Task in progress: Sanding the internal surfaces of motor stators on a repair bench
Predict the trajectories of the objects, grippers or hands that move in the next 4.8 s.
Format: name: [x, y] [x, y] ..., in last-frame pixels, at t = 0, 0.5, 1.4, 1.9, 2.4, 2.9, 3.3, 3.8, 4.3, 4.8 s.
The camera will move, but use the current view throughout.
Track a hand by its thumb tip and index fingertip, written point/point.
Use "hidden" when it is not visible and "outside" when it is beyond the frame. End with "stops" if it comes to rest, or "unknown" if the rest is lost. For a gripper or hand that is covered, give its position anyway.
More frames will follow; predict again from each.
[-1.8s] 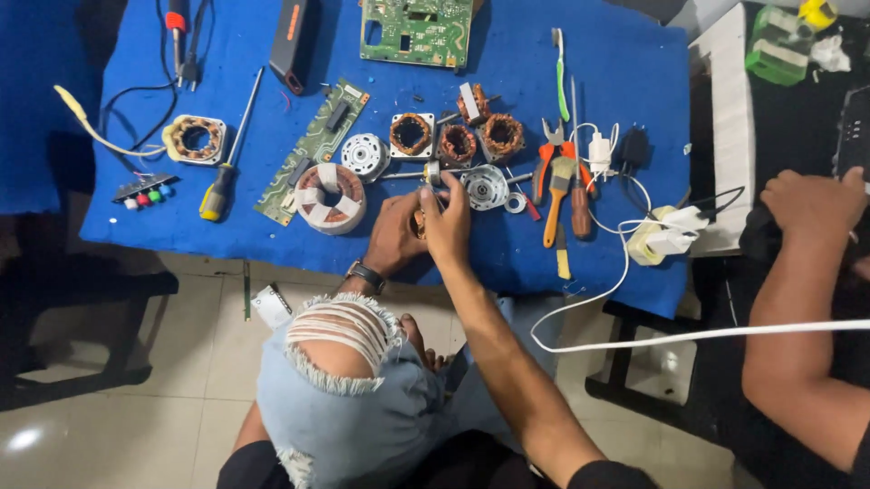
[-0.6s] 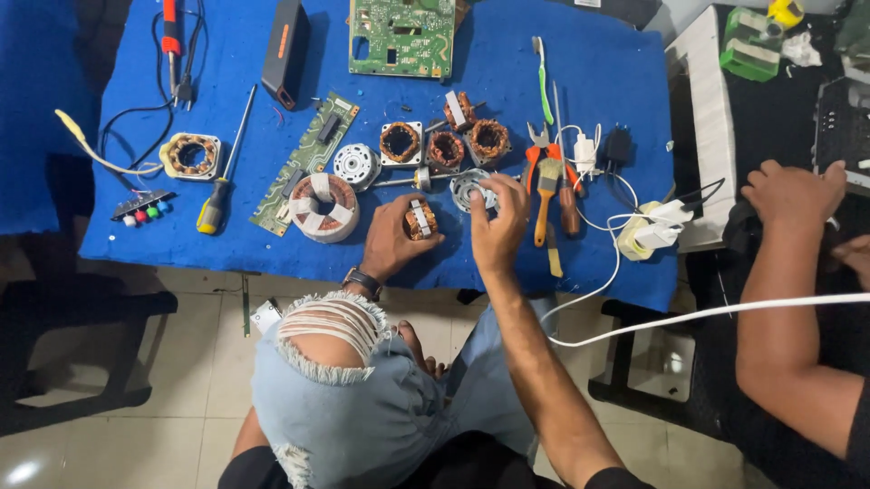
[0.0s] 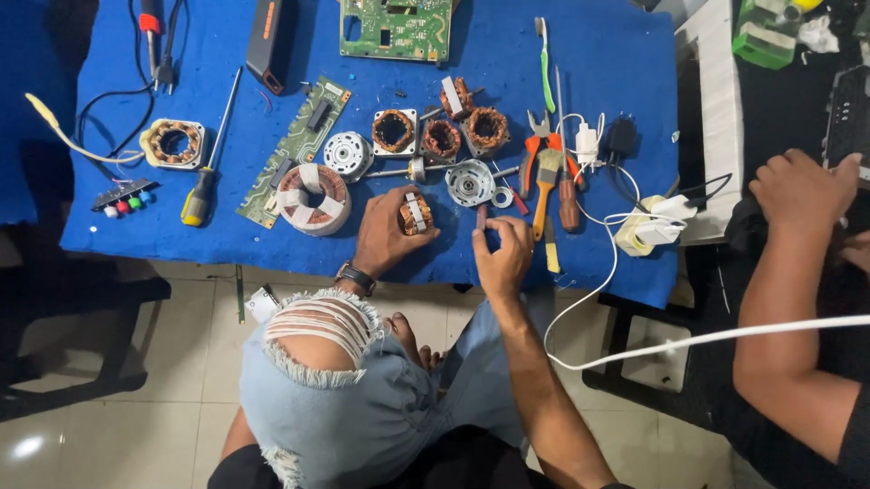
small copper-wound motor stator: [415, 213] [413, 214] [400, 197] [418, 216] [419, 209] [418, 209] [415, 215] stops
small folded piece of sandpaper: [483, 217] [498, 205] [481, 210] [479, 213] [475, 212] [436, 208] [416, 196] [416, 195] [417, 203] [419, 185]
left hand: [436, 241]/[417, 193] [435, 240]/[417, 190] [425, 207]/[402, 174] [431, 238]/[439, 186] [438, 233]/[406, 177] [438, 232]/[415, 190] [437, 232]/[420, 192] [439, 232]/[420, 196] [433, 226]/[423, 192] [438, 232]/[418, 202]
right hand: [476, 230]/[486, 225] [497, 214]/[500, 213] [493, 212]/[487, 216] [490, 215]/[485, 217] [478, 215]/[486, 214] [433, 210]/[446, 209] [418, 199]/[430, 190] [414, 198]/[426, 179] [420, 205]/[428, 191] [418, 186]/[430, 172]

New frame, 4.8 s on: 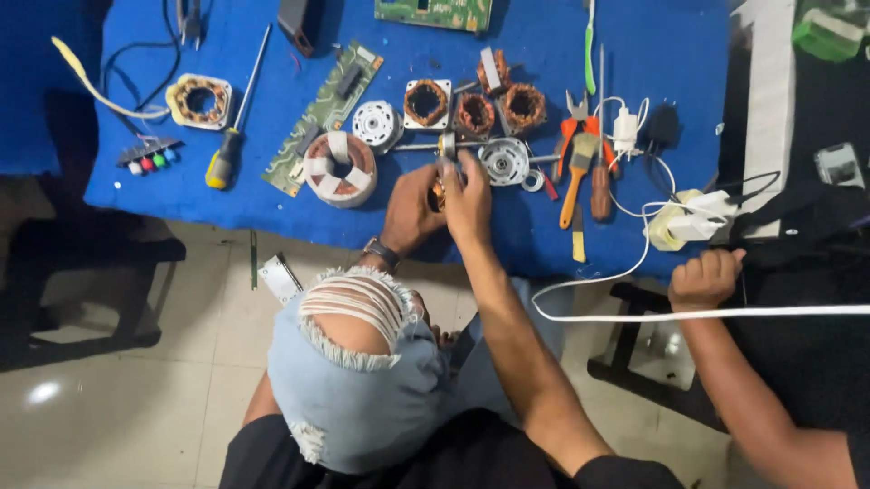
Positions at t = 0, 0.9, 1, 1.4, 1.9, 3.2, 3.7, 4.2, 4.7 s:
small folded piece of sandpaper: [449, 162] [448, 176] [443, 158] [450, 159] [448, 182] [444, 160] [449, 184] [447, 148] [449, 181]
right hand: [448, 162]/[460, 149] [452, 186]/[467, 165] [442, 159]/[459, 139] [449, 162]/[461, 143] [452, 195]/[467, 175] [439, 163]/[455, 145] [453, 194]/[467, 173] [442, 162]/[456, 144] [450, 188]/[465, 176]

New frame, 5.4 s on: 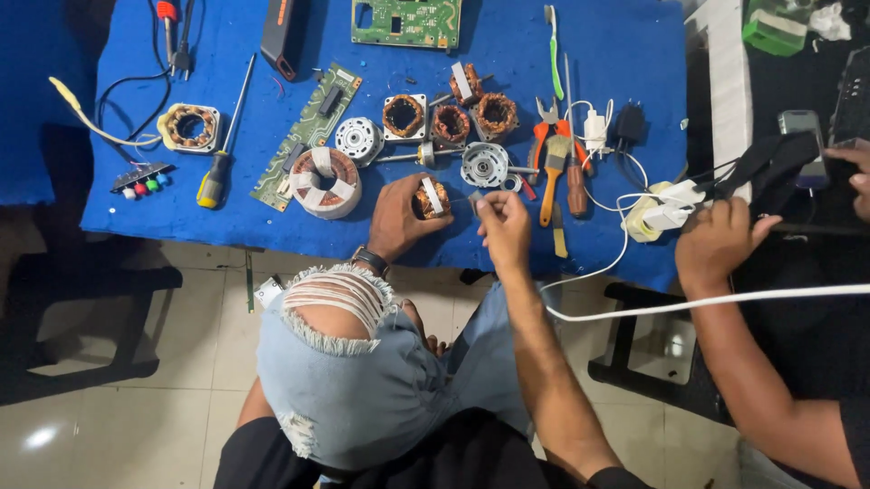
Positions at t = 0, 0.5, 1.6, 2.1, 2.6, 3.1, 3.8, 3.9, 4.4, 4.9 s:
small folded piece of sandpaper: [476, 201] [477, 204] [506, 193] [503, 193] [500, 194] [499, 198] stops
left hand: [450, 226]/[431, 181] [451, 226]/[431, 178] [451, 237]/[436, 189] [441, 218]/[432, 171] [441, 222]/[422, 166] [438, 208]/[425, 173] [427, 196]/[432, 173] [426, 197]/[433, 173] [442, 223]/[428, 171] [439, 216]/[421, 168]
right hand: [480, 202]/[483, 202] [483, 204]/[485, 204] [506, 201]/[507, 193] [502, 202]/[503, 193] [500, 203]/[500, 194] [499, 204]/[500, 194] [497, 206]/[498, 197] stops

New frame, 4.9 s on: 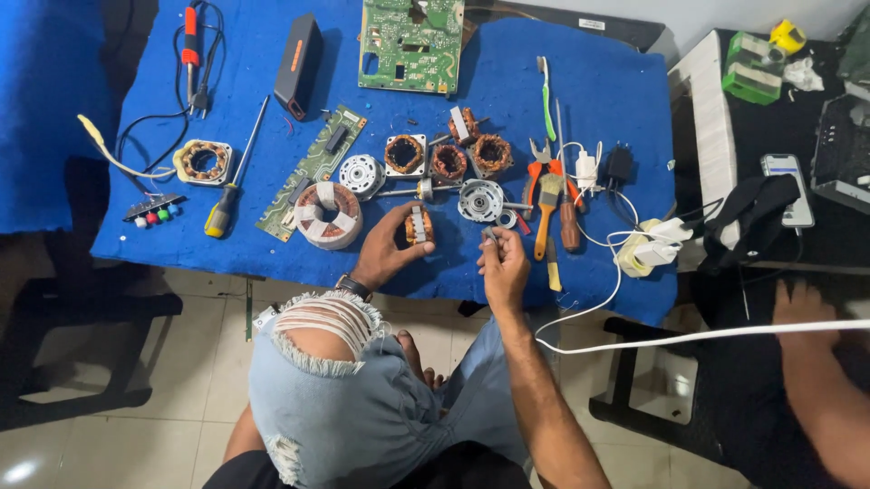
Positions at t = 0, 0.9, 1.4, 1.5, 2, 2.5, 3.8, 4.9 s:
small copper-wound motor stator: [417, 225] [447, 234] stops
small folded piece of sandpaper: [489, 235] [469, 218] [470, 224] [472, 225] [470, 225] [469, 224] [480, 221] [477, 223]
left hand: [435, 249]/[420, 203] [456, 261]/[446, 205] [455, 260]/[443, 205] [455, 261]/[443, 205] [453, 260]/[444, 209] [452, 260]/[442, 209] [455, 260]/[428, 190] [452, 260]/[440, 211]
right hand: [489, 241]/[489, 233] [466, 221]/[467, 213] [473, 230]/[471, 221] [472, 230]/[469, 222] [472, 230]/[469, 223] [472, 231]/[470, 224] [479, 228]/[487, 215] [479, 228]/[479, 217]

